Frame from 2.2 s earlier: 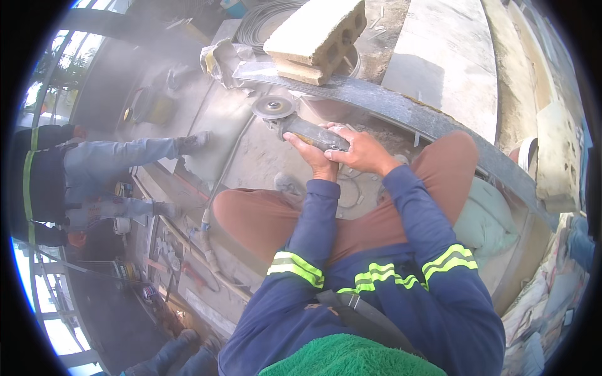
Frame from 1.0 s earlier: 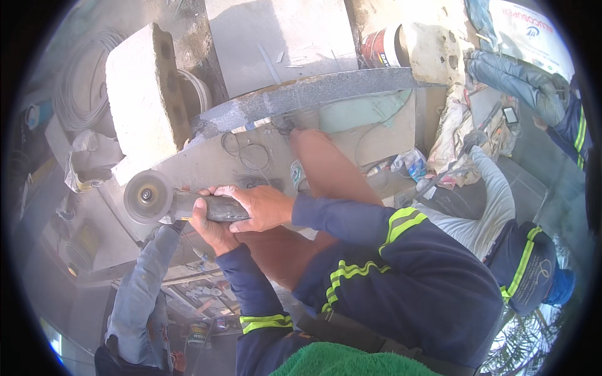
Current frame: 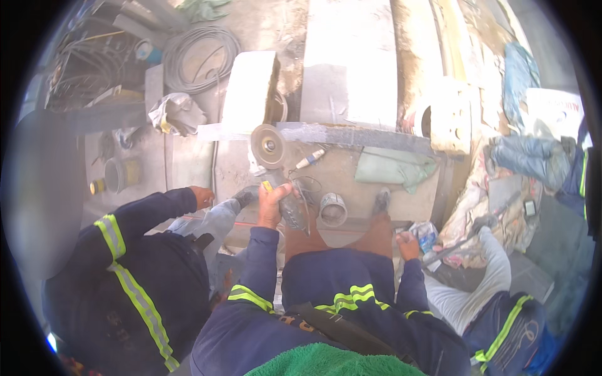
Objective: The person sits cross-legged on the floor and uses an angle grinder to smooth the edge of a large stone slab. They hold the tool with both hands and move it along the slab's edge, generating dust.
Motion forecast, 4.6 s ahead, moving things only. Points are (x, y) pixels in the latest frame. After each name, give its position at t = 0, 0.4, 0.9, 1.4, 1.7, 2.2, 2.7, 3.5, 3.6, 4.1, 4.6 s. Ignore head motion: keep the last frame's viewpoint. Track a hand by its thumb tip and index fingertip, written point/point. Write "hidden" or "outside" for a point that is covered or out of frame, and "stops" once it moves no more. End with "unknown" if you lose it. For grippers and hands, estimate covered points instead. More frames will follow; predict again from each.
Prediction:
grey angle grinder: (277, 180) (317, 205) (313, 196) (317, 205) (315, 201) (305, 208) (299, 207) (297, 214) (291, 214) (302, 213) (321, 207)
small white paint can: (333, 209) (333, 209) (333, 209) (333, 209) (333, 209) (333, 209) (333, 209) (333, 209) (333, 209) (331, 208) (347, 210)
left hand: (286, 187)/(286, 176) (333, 211)/(326, 199) (324, 199)/(323, 193) (330, 201)/(328, 194) (324, 207)/(323, 198) (316, 211)/(310, 198) (315, 219)/(305, 201) (309, 220)/(298, 194) (305, 221)/(295, 196) (304, 217)/(293, 195) (323, 212)/(313, 190)
right hand: (396, 237)/(400, 233) (413, 206)/(413, 203) (402, 178)/(402, 174) (449, 137)/(451, 125) unknown

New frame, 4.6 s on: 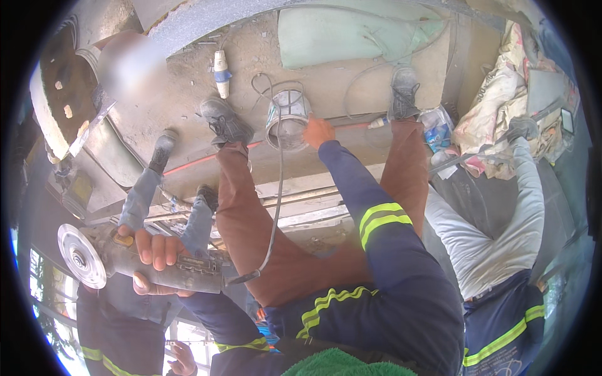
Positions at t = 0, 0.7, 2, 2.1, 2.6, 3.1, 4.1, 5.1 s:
grey angle grinder: (139, 260) (197, 260) (153, 365) outside outside outside (215, 90) (237, 60)
small white paint can: (289, 119) (375, 113) hidden hidden hidden (444, 348) (370, 98) hidden
left hand: (140, 282)/(122, 225) (212, 280)/(187, 214) (239, 368)/(244, 341) outside outside outside/(171, 339) (203, 101)/(188, 59) (243, 43)/(239, 37)
right hand: (306, 128)/(311, 120) (378, 108)/(384, 87) (499, 178)/(495, 170) (482, 189)/(478, 182) (482, 201)/(481, 178) (513, 236)/(511, 225) (383, 116)/(357, 103) (381, 35)/(381, 20)

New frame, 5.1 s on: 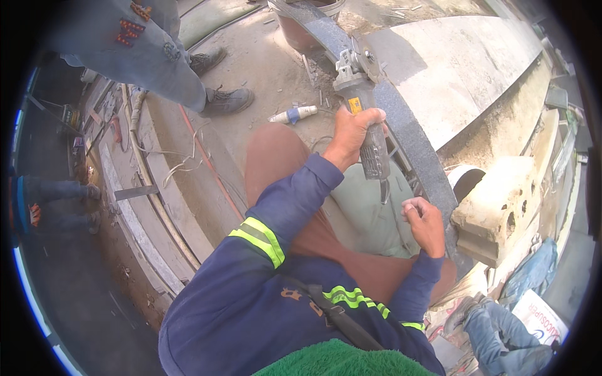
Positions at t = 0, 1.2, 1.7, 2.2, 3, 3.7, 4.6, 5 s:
grey angle grinder: (361, 113) (361, 151) (355, 132) (335, 105) (301, 64) (296, 46) (303, 47) (303, 47)
left hand: (382, 113)/(378, 111) (340, 117)/(368, 125) (317, 101)/(357, 103) (297, 78)/(339, 76) (274, 71)/(314, 62) (282, 45)/(307, 38) (287, 45)/(313, 39) (287, 44)/(312, 37)
right hand: (402, 208)/(405, 205) (350, 201)/(360, 181) (349, 184)/(357, 161) (339, 152)/(350, 134) (309, 100)/(327, 88) (299, 64)/(318, 53) (301, 63)/(322, 46) (301, 64)/(322, 45)

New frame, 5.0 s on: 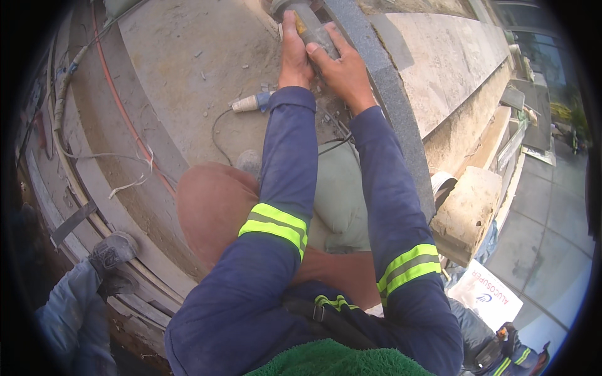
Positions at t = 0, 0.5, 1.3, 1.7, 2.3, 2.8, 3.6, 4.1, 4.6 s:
right hand: (309, 48)/(332, 26) (310, 49)/(332, 31) (311, 45)/(333, 28) (316, 51)/(333, 39) (312, 49)/(334, 34) (316, 49)/(336, 34) (317, 53)/(334, 41) (316, 54)/(335, 41) (317, 47)/(336, 34)

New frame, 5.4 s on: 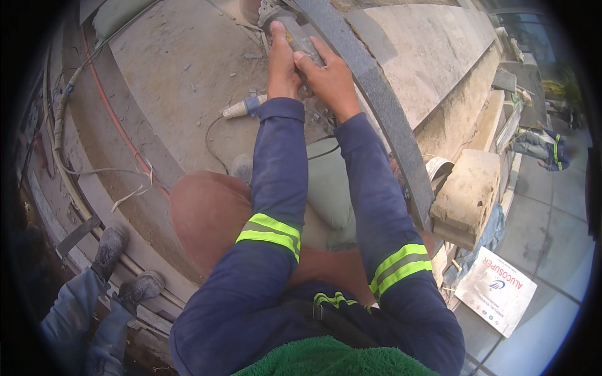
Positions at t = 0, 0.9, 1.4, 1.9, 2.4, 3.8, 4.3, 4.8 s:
grey angle grinder: (292, 33) (292, 29) (292, 30) (295, 37) (295, 38) (298, 44) (296, 36) (297, 41)
left hand: (273, 22)/(297, 25) (272, 19)/(295, 21) (273, 21)/(296, 23) (276, 27)/(300, 28) (277, 28)/(300, 30) (280, 35)/(304, 36) (277, 24)/(298, 27) (280, 29)/(301, 32)
right hand: (297, 57)/(314, 42) (295, 50)/(312, 37) (297, 53)/(311, 42) (301, 63)/(317, 46) (302, 63)/(318, 47) (305, 72)/(318, 58) (300, 60)/(317, 43) (304, 66)/(317, 53)

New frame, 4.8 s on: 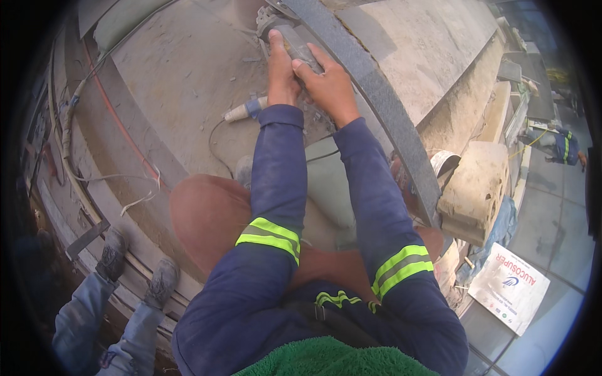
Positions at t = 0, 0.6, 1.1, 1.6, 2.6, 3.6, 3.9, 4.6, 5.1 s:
grey angle grinder: (290, 40) (293, 43) (292, 41) (292, 44) (297, 50) (294, 42) (295, 47) (299, 52) (302, 53)
left hand: (271, 31)/(294, 32) (272, 34)/(296, 34) (270, 31)/(294, 31) (272, 34)/(297, 33) (277, 42)/(302, 42) (274, 33)/(298, 33) (275, 37)/(300, 37) (279, 43)/(303, 41) (281, 44)/(306, 43)
right hand: (296, 64)/(311, 51) (298, 68)/(312, 54) (295, 63)/(313, 44) (297, 68)/(314, 51) (303, 80)/(317, 64) (297, 67)/(314, 50) (300, 73)/(317, 56) (305, 79)/(320, 63) (308, 82)/(324, 62)

